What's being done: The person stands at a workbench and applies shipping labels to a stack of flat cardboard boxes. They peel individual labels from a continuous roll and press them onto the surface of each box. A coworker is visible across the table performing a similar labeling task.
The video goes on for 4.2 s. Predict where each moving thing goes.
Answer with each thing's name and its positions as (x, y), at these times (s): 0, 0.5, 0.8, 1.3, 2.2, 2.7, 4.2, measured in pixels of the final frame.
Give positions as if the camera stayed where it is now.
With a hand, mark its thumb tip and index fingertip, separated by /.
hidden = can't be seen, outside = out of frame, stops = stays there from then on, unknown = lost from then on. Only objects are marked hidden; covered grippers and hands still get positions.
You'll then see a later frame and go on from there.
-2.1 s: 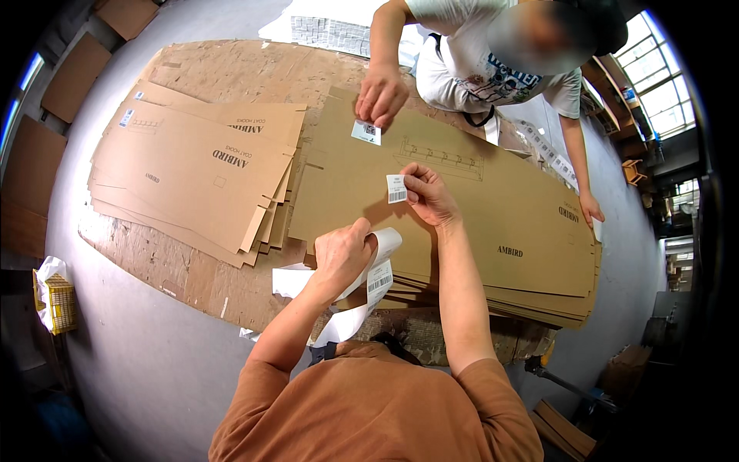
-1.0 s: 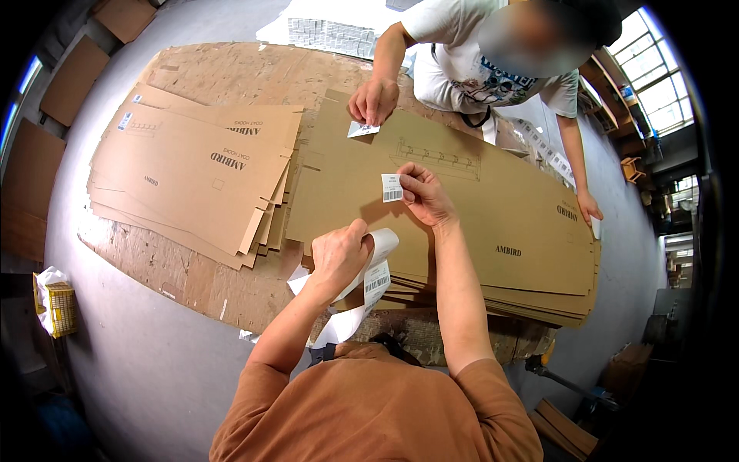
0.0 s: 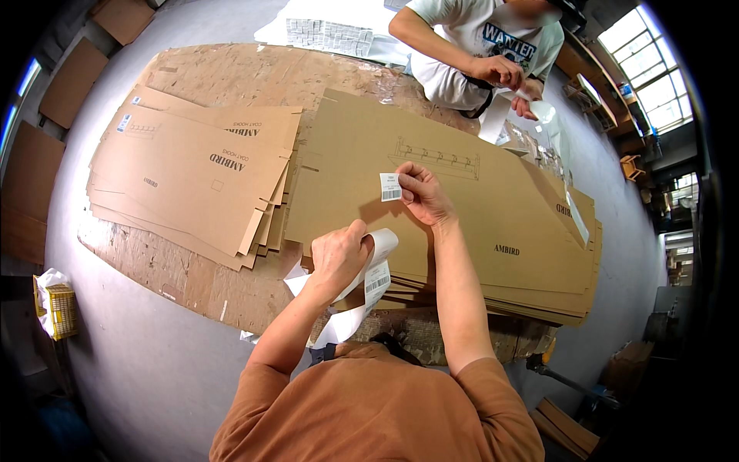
white barcode label strip: (375, 275) (375, 275) (376, 275) (376, 274) (376, 276) (376, 276) (354, 271)
small barcode label: (391, 186) (391, 185) (391, 186) (390, 186) (371, 150) (367, 147) (130, 137)
right hand: (402, 176)/(400, 176) (403, 175)/(401, 175) (402, 175)/(400, 176) (403, 174)/(399, 175) (385, 146)/(386, 149) (379, 142)/(381, 144) (379, 232)/(380, 193)

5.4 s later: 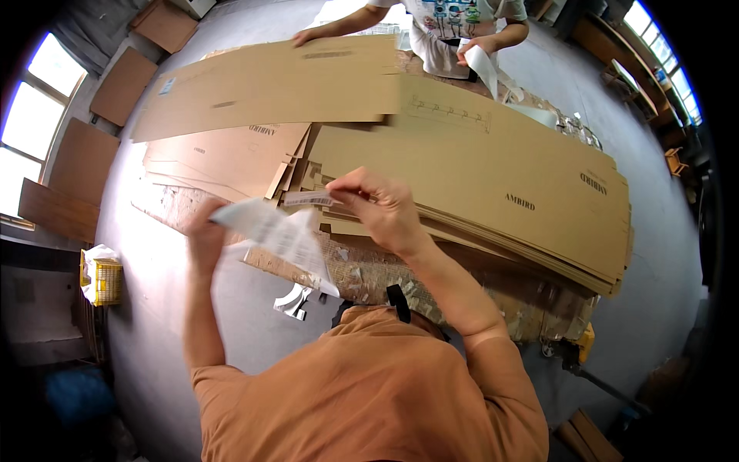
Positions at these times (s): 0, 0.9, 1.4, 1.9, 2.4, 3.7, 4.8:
white barcode label strip: (277, 234) (359, 166) (360, 162) (362, 170) (381, 168) (451, 215) (400, 209)
small barcode label: (309, 199) (383, 103) (379, 95) (375, 102) (382, 98) (382, 98) (359, 91)
flat AMBIRD cardboard box: (473, 167) (473, 167) (473, 167) (473, 167) (473, 167) (484, 162) (492, 184)
left hand: (215, 218)/(218, 207) (371, 142)/(376, 132) (372, 128)/(374, 119) (373, 131)/(377, 123) (398, 138)/(406, 128) (457, 194)/(461, 193) (397, 191)/(406, 191)
right hand: (340, 194)/(335, 187) (398, 101)/(397, 103) (397, 99)/(396, 101) (391, 102)/(399, 98) (563, 196)/(575, 198) (652, 238)/(650, 250) (630, 276)/(633, 275)

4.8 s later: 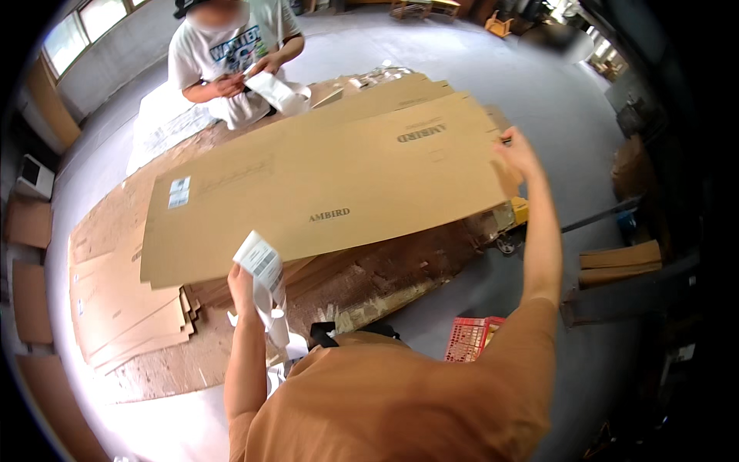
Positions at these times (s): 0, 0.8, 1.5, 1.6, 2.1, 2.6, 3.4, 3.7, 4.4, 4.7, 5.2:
white barcode label strip: (262, 266) (180, 289) (173, 405) (175, 394) (195, 329) (224, 290) (229, 284) (229, 283) (230, 284) (202, 304) (201, 361)
small barcode label: (178, 199) (92, 196) (73, 313) stops
small barcode label: hidden hidden hidden hidden (208, 305) (211, 232) (199, 200) (199, 201) (192, 201) (66, 301) (66, 301)
small barcode label: hidden hidden hidden hidden hidden hidden hidden hidden hidden (198, 300) (190, 351)
flat AMBIRD cardboard box: (323, 185) (204, 150) (119, 291) (117, 298) stops
left hand: (249, 255)/(256, 249) (150, 268)/(154, 255) (151, 410)/(142, 400) (149, 396)/(141, 385) (179, 306)/(172, 297) (194, 275)/(191, 279) (213, 277)/(203, 288) (212, 277)/(203, 287) (212, 276)/(204, 282) (186, 294)/(186, 296) (190, 338)/(181, 331)
right hand: (500, 143)/(503, 140) (545, 59)/(532, 46) (135, 286)/(135, 267) (135, 328)/(125, 309) (185, 305)/(173, 294) (207, 222)/(207, 222) (200, 190)/(203, 192) (198, 192)/(200, 194) (197, 202)/(195, 187) (200, 287)/(187, 271) (195, 339)/(178, 328)

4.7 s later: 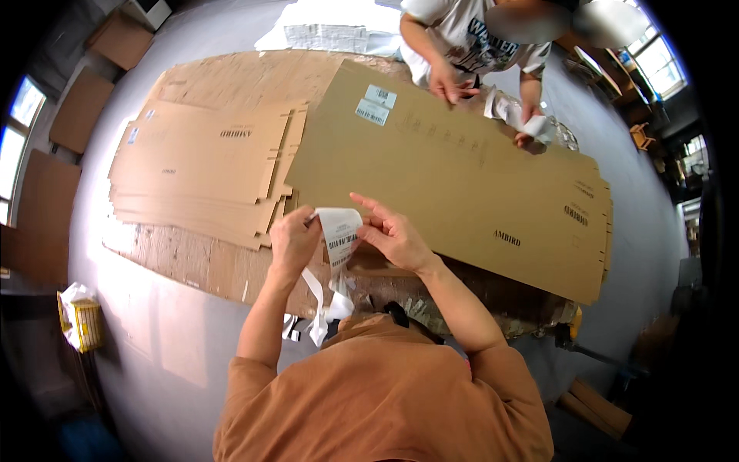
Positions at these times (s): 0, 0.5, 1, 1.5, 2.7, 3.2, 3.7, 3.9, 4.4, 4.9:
white barcode label strip: (339, 240) (315, 306) (301, 290) (177, 343) (277, 303) (272, 308) (328, 306) (353, 278) (369, 273) (399, 279)
small barcode label: (341, 234) (310, 291) (343, 278) (418, 132) (396, 124) (396, 124) (396, 124) (396, 124) (392, 125) (387, 123)
flat AMBIRD cardboard box: hidden hidden (472, 179) (472, 179) (472, 179) (472, 179) (472, 179) (473, 181) (470, 180) (491, 184)
left hand: (320, 215)/(315, 216) (317, 276)/(310, 261) (258, 284)/(252, 264) (164, 343)/(164, 342) (255, 302)/(251, 282) (252, 307)/(248, 281) (287, 282)/(273, 279) (335, 226)/(317, 235) (370, 207)/(358, 216) (408, 212)/(409, 210)
right hand: (360, 227)/(351, 199) (330, 284)/(315, 260) (362, 273)/(359, 268) (427, 132)/(427, 133) (415, 127)/(428, 120) (312, 315)/(293, 297) (585, 221)/(593, 225) (595, 245)/(600, 253) (615, 244)/(617, 249) (646, 277)/(646, 266)

